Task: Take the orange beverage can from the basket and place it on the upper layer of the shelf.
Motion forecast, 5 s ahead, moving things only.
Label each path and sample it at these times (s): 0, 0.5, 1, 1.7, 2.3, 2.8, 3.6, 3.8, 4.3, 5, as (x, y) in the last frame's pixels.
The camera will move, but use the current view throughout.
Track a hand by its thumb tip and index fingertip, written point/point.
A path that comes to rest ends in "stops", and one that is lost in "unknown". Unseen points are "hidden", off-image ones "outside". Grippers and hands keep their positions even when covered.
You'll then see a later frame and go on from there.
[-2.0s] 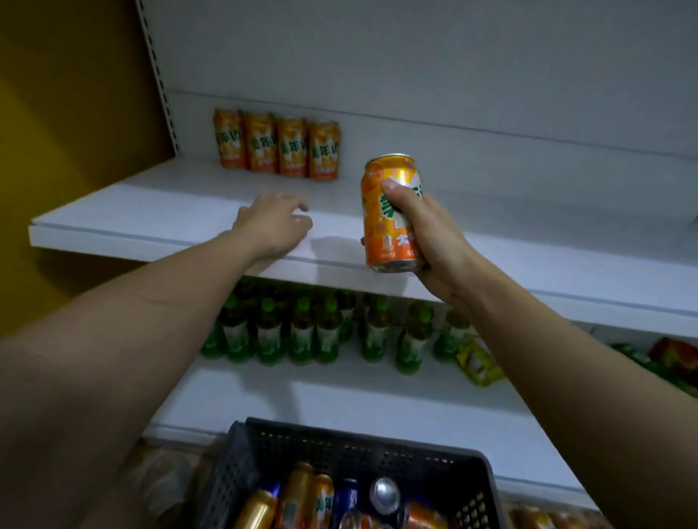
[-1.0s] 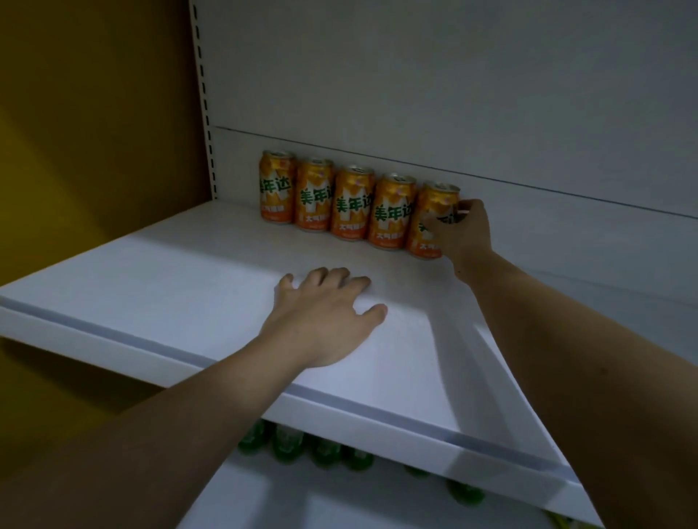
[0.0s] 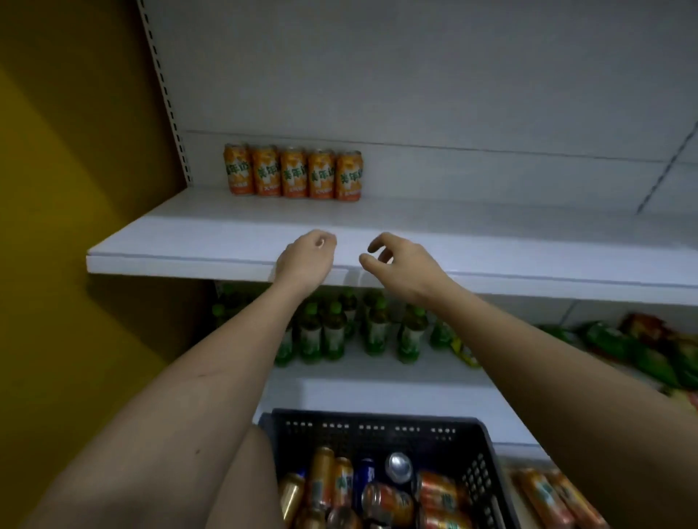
orange Mirinda can: hidden outside outside outside (394, 505) (443, 344) (403, 203) (386, 180) (377, 178) (377, 178)
left hand: (330, 232)/(332, 236) (375, 396)/(381, 403) outside outside (354, 462)/(369, 476) (381, 274)/(387, 281) (359, 237)/(358, 226) (360, 237)/(358, 224) (358, 237)/(358, 222) (345, 224)/(341, 245)
right hand: (360, 251)/(367, 247) (383, 412)/(389, 413) outside outside (391, 483)/(383, 487) (470, 312)/(432, 319) (406, 178)/(410, 185) (384, 157)/(391, 163) (368, 163)/(376, 161) (362, 193)/(366, 189)

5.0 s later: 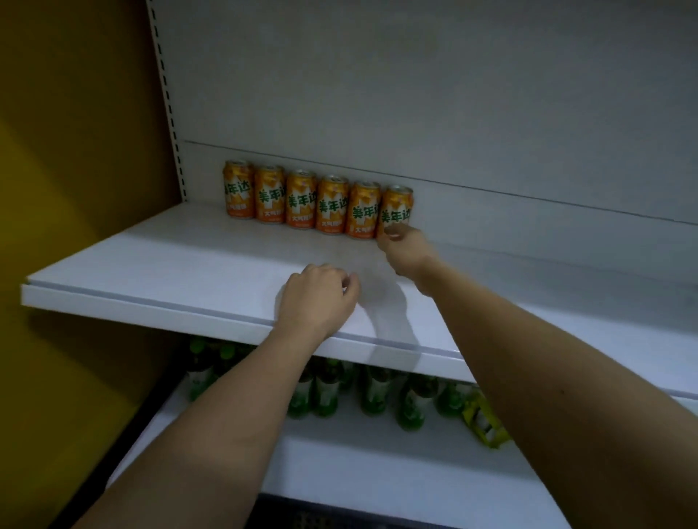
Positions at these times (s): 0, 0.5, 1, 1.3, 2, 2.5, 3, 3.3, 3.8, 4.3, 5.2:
orange Mirinda can: outside outside outside outside outside outside outside (379, 493) (323, 295) (262, 226) (230, 196)
left hand: (351, 274)/(343, 298) (334, 300)/(344, 308) outside outside outside outside outside (296, 389)/(308, 382) (192, 269)/(198, 268) (195, 280)/(205, 270) (197, 284)/(204, 276)
right hand: (376, 235)/(381, 230) (373, 331)/(367, 322) outside outside outside outside outside (396, 438)/(349, 448) (296, 258)/(312, 270) (238, 201)/(271, 197) (203, 192)/(245, 182)

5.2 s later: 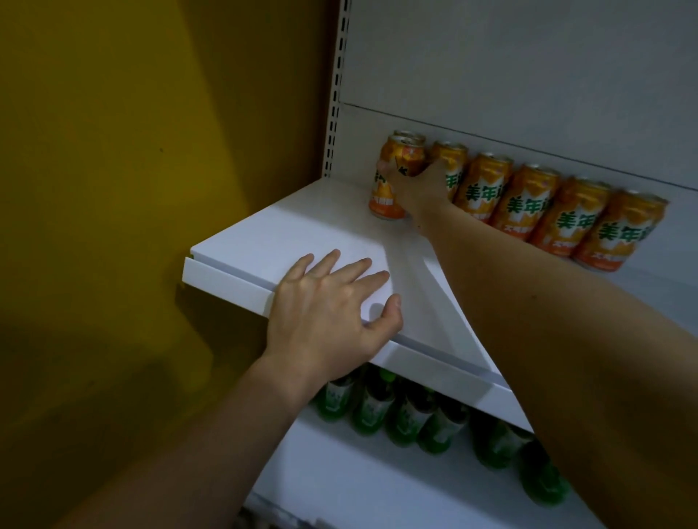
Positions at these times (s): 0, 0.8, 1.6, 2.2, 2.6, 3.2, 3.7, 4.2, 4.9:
left hand: (393, 294)/(378, 277) (422, 313)/(390, 310) outside outside outside outside outside outside (543, 406)/(551, 387)
right hand: (375, 167)/(414, 160) (548, 273)/(524, 276) outside outside outside outside outside outside outside

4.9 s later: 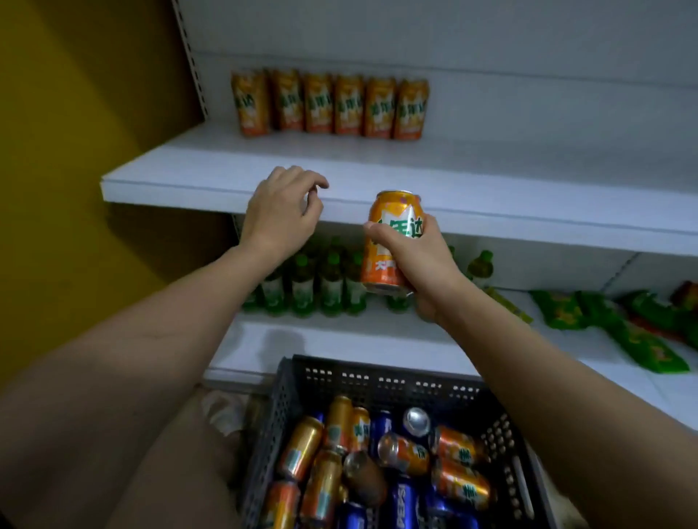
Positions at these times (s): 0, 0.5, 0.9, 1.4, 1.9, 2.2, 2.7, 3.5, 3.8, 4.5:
orange Mirinda can: (393, 242) (334, 134) (295, 104) (277, 106) stops
orange Mirinda can: (365, 478) (365, 478) (365, 478) (365, 478) (365, 478) (365, 478) (365, 478) (365, 478) (360, 466) (365, 451)
left hand: (311, 193)/(321, 187) (266, 179)/(267, 178) (265, 182)/(265, 181) (264, 181)/(266, 176) (260, 181)/(264, 178) (260, 177)/(264, 177) (318, 235)/(330, 245) (363, 436)/(363, 457) (353, 467)/(359, 490) (346, 466)/(363, 486)
right hand: (367, 226)/(395, 216) (319, 106)/(342, 118) (277, 82)/(314, 74) (264, 92)/(287, 82) (283, 113)/(295, 118) (312, 123)/(316, 129) (370, 215)/(369, 229) (367, 440)/(378, 433) (357, 484)/(366, 449) (353, 473)/(372, 437)

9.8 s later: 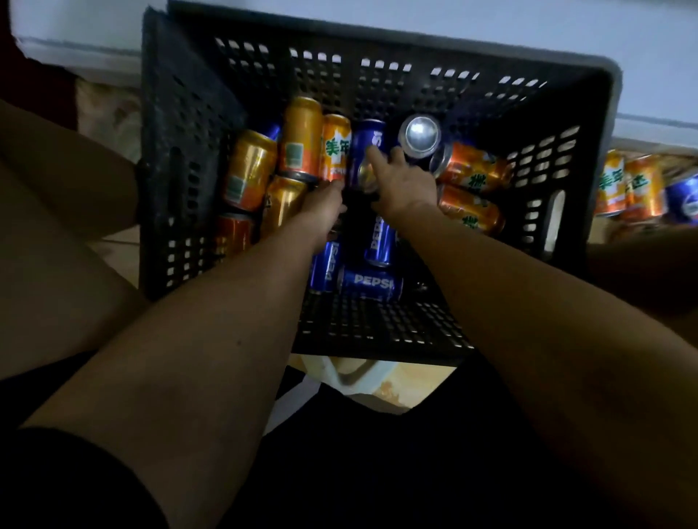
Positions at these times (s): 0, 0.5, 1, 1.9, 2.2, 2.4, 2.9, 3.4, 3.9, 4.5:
orange Mirinda can: (384, 179) (402, 159) (415, 102) hidden hidden hidden hidden hidden hidden hidden
left hand: (341, 183)/(348, 195) (341, 168)/(347, 179) (329, 125)/(348, 135) unknown
right hand: (382, 199)/(374, 145) (372, 183)/(405, 129) (434, 76)/(386, 117) unknown

